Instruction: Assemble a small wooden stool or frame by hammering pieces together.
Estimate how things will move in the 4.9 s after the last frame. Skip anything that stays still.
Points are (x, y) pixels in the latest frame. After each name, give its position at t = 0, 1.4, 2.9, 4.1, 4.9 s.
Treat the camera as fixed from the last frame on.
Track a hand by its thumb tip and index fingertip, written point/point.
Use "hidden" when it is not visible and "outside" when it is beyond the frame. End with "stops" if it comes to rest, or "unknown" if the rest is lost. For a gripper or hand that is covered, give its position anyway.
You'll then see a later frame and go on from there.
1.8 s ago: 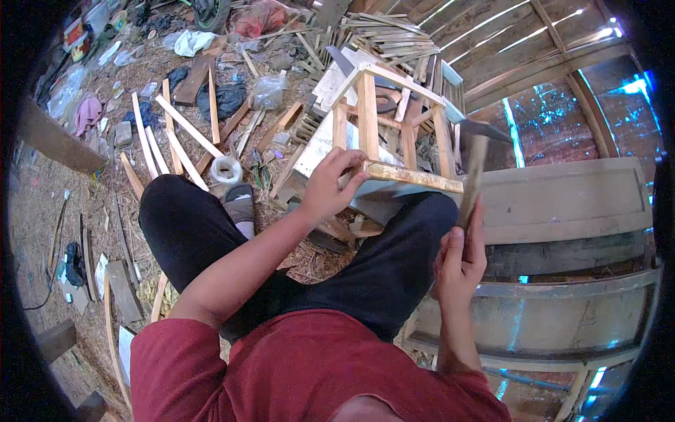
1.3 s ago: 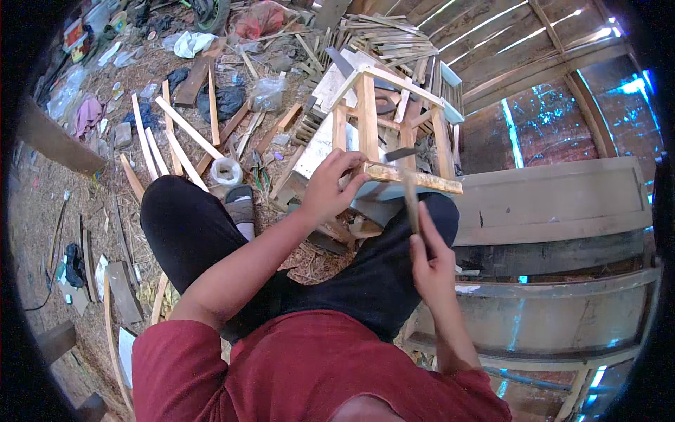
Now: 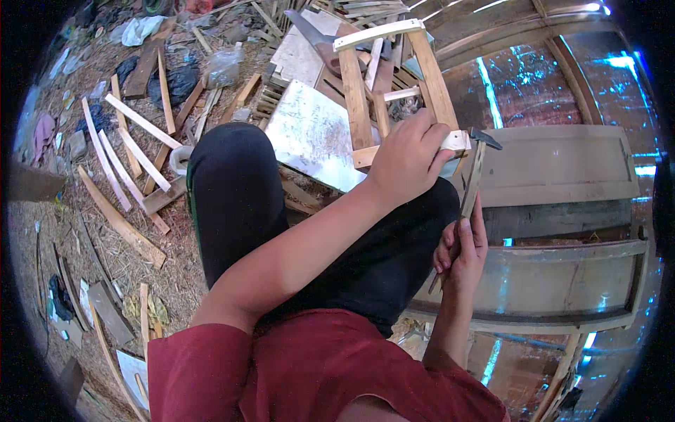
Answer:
hammer with wooden handle: (470, 195) (404, 185) (399, 181) (391, 182) (450, 165)
left hand: (449, 154)/(447, 133) (344, 163)/(345, 134) (344, 157)/(342, 138) stops
right hand: (463, 218)/(474, 193) (401, 238)/(410, 200) (409, 229)/(410, 190) (404, 226)/(404, 189) (430, 216)/(439, 182)

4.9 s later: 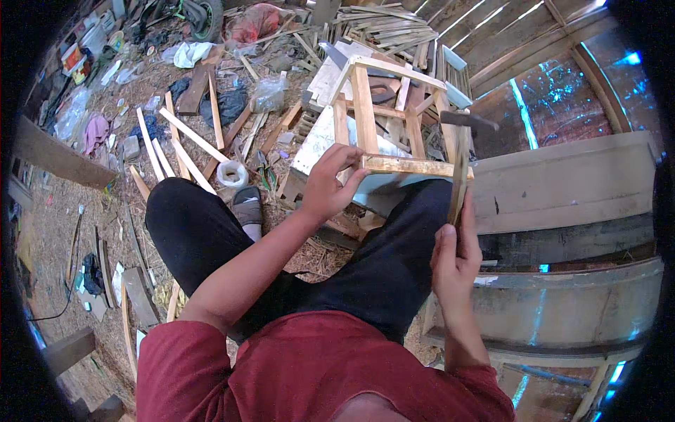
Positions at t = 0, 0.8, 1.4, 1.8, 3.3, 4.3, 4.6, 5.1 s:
hammer with wooden handle: (460, 177) (416, 189) (402, 196) (426, 188) (406, 195) (405, 195) (409, 194) (435, 184)
right hand: (441, 227)/(450, 194) (424, 237)/(428, 203) (419, 237)/(424, 203) (422, 238)/(429, 207) (416, 239)/(421, 205) (418, 239)/(423, 204) (422, 237)/(427, 202) (430, 232)/(437, 198)

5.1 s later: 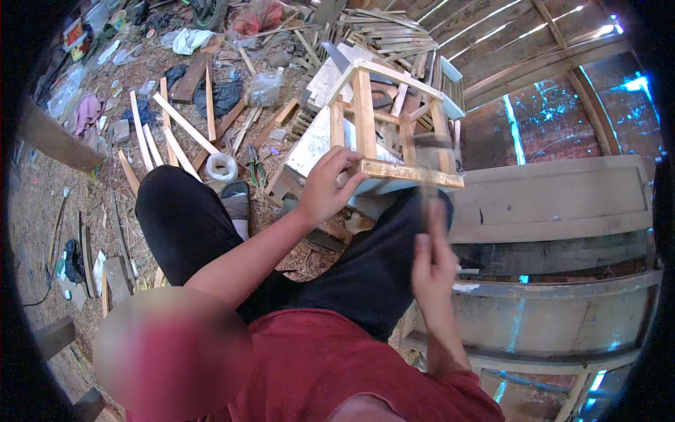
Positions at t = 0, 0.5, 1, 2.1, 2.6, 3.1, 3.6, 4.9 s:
hammer with wooden handle: (429, 192) (443, 184) (403, 198) (405, 198) (447, 181) (417, 179) (436, 109) (452, 128)
small wooden stool with white top: (392, 126) (392, 125) (394, 125) (396, 125) (397, 124) (401, 128) (415, 115) (410, 148)
left hand: (362, 176)/(359, 160) (363, 176)/(359, 159) (364, 177)/(360, 161) (362, 177)/(359, 160) (362, 177)/(359, 159) (363, 176)/(356, 160) (402, 127)/(381, 130) (385, 214)/(440, 153)
right hand: (421, 239)/(431, 206) (425, 234)/(437, 202) (412, 240)/(415, 205) (428, 231)/(438, 196) (428, 228)/(441, 192) (416, 207)/(424, 185) (418, 142)/(425, 128) (447, 110)/(434, 112)

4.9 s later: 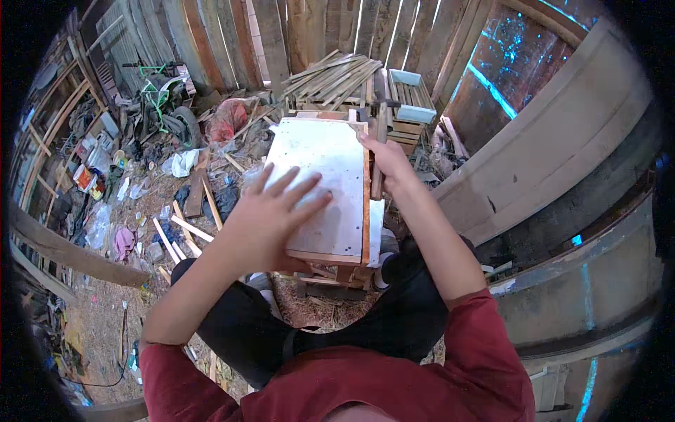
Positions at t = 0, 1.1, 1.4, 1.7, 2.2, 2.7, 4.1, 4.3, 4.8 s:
hammer with wooden handle: (380, 146) (434, 182) (432, 179) (427, 181) (424, 182) (435, 160) (411, 157) (435, 151) (400, 157)
small wooden stool with white top: (325, 195) (314, 173) (308, 175) stops
left hand: (307, 265)/(327, 192) (337, 174)/(364, 143) (332, 179)/(368, 159) (326, 178)/(367, 159) (329, 177)/(368, 158) (324, 175)/(369, 159) (285, 181)/(301, 147) (292, 180)/(308, 146) (285, 196)/(261, 140)
right hand: (361, 134)/(356, 142) (455, 222)/(452, 200) (463, 217)/(453, 187) (461, 212)/(448, 184) (464, 208)/(451, 179) (466, 207)/(459, 173) (451, 206)/(436, 172) (464, 205)/(454, 171) (422, 196)/(420, 176)

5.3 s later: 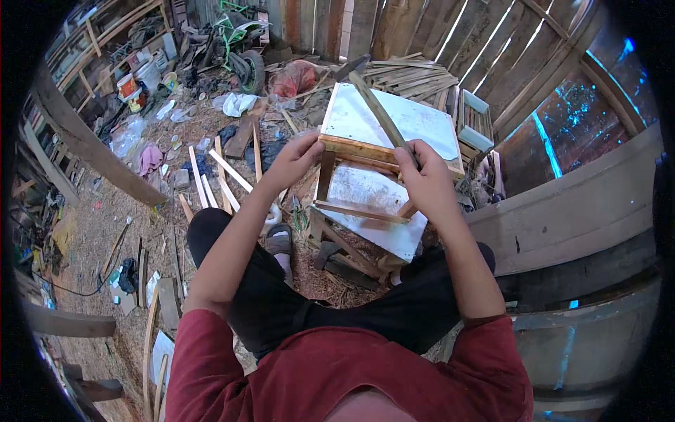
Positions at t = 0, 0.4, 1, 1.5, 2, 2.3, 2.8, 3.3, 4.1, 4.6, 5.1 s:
hammer with wooden handle: (380, 114) (418, 133) (464, 132) (483, 118) (467, 77) (441, 71) (416, 53) (374, 102) (272, 191) (284, 204) (282, 208)
small wooden stool with white top: (384, 150) (386, 148) (376, 167) (382, 170) (388, 177) (370, 175) (383, 176) (392, 201) stops
left hand: (321, 142)/(330, 137) (333, 140)/(348, 139) (412, 147)/(415, 132) (428, 148)/(428, 131) (441, 168)/(432, 143) (428, 171)/(409, 138) (400, 138)/(392, 120) (368, 154)/(371, 156) (250, 216)/(254, 212) (270, 220)/(269, 218) (269, 219)/(271, 217)
right hand: (396, 153)/(401, 158) (425, 171)/(423, 178) (458, 165)/(456, 176) (475, 143)/(473, 156) (459, 121)/(457, 102) (427, 118)/(433, 106) (385, 80)/(407, 83) (367, 124)/(382, 120) (264, 208)/(271, 202) (285, 221)/(288, 212) (281, 224)/(286, 217)

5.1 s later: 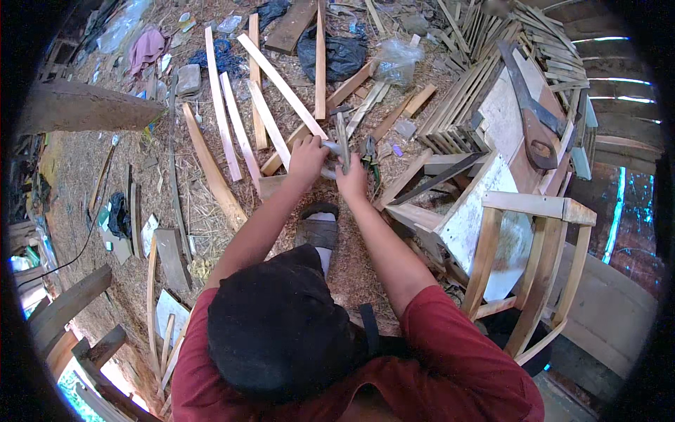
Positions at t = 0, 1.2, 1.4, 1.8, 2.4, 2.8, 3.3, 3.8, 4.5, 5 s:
hammer with wooden handle: (343, 142) (405, 61) (618, 122) (579, 252) (589, 212) (583, 213) (634, 295) (623, 317) stops
small wooden stool with white top: (525, 270) (525, 270) (525, 270) (534, 271) (532, 266) (538, 273) (561, 322) (546, 357) (539, 344) (543, 339)
small metal nail: hidden (326, 96) (526, 28) (565, 156) (571, 129) hidden hidden hidden (538, 360) (527, 373)
left hand: (322, 158)/(324, 154) (319, 104)/(323, 96) (497, 53)/(516, 38) (572, 163)/(563, 160) (574, 147)/(571, 131) (553, 121)/(546, 116) (612, 259)/(611, 256) (575, 339)/(580, 346) (535, 362)/(537, 361) (535, 361)/(537, 361)
right hand: (337, 166)/(345, 158) (348, 96)/(375, 97) (568, 133)/(563, 146) (560, 254)/(560, 245) (568, 218)/(567, 207) (537, 251)/(559, 230) (600, 315)/(615, 298) (581, 348)/(602, 330) (567, 362)/(590, 345) (572, 364)/(592, 347)

